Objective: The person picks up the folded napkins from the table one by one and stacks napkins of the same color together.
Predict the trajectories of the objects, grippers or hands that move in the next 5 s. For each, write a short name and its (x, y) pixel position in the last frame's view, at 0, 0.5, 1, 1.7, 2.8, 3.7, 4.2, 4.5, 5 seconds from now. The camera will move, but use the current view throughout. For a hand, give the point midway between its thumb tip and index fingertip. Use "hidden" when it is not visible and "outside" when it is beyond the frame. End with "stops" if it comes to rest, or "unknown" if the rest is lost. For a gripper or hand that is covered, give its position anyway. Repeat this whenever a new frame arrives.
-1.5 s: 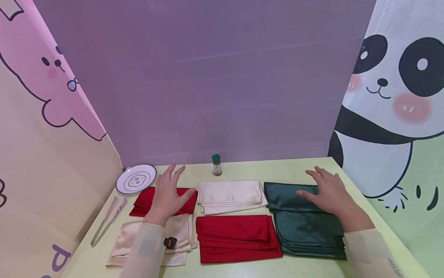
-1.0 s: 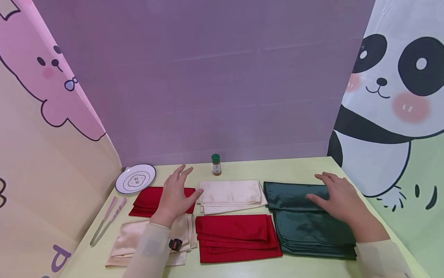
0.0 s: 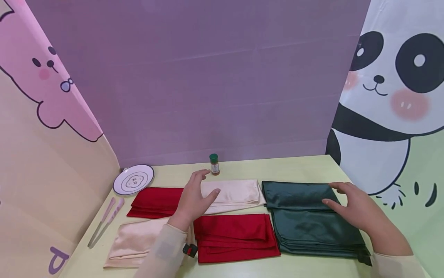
left hand: (223, 179) (237, 182) (251, 189) (266, 198) (283, 210) (283, 212) stops
right hand: (329, 192) (331, 193) (333, 196) (341, 201) (345, 210) (345, 214) (346, 214) (347, 211) (348, 209)

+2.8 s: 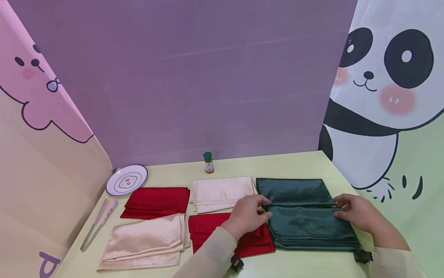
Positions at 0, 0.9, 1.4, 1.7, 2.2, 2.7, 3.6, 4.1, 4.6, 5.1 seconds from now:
dark green folded napkin: (310, 228) (311, 228) (311, 228) (311, 226) (311, 226) (309, 222) (309, 219) (308, 217) (308, 213) (305, 210)

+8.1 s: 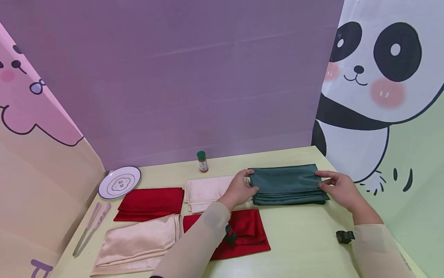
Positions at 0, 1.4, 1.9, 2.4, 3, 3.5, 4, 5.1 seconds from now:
left hand: (264, 178) (266, 180) (266, 182) (266, 183) (266, 183) (266, 183) (266, 181) (249, 184)
right hand: (320, 177) (322, 182) (324, 184) (325, 186) (325, 187) (326, 184) (326, 177) (306, 174)

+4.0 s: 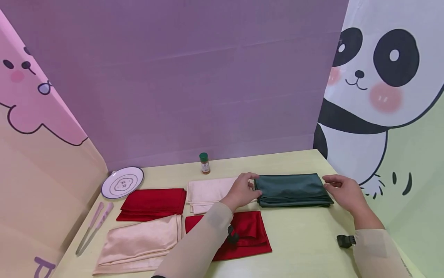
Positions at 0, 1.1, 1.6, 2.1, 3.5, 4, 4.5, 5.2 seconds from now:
left hand: (268, 183) (251, 186) (237, 191) (220, 198) (206, 214) (206, 217) (206, 218) (207, 222)
right hand: (328, 180) (308, 176) (294, 179) (283, 186) (268, 206) (268, 212) (266, 216) (266, 219)

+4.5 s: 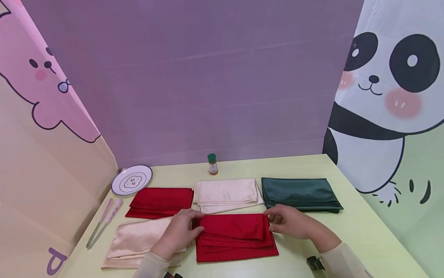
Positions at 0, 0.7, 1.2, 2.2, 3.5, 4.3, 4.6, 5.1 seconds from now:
red folded napkin: (235, 237) (237, 242) (237, 243) (235, 240) (238, 234) (238, 225) stops
right hand: (273, 220) (272, 222) (273, 222) (273, 219) (276, 209) (277, 205) (275, 205) (273, 208)

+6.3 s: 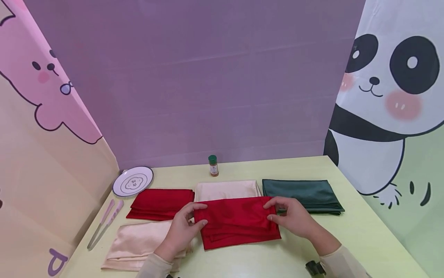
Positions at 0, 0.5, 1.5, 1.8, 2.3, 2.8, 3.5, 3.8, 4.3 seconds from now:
red folded napkin: (237, 222) (234, 220) (222, 214) (215, 211) (209, 206) (200, 204) (190, 200) (186, 200) (178, 198)
left hand: (217, 211) (213, 208) (199, 202) (194, 198) (187, 193) (180, 191) (172, 188) (169, 187) (163, 185)
right hand: (273, 210) (271, 208) (260, 204) (255, 201) (247, 198) (238, 196) (227, 192) (222, 191) (216, 191)

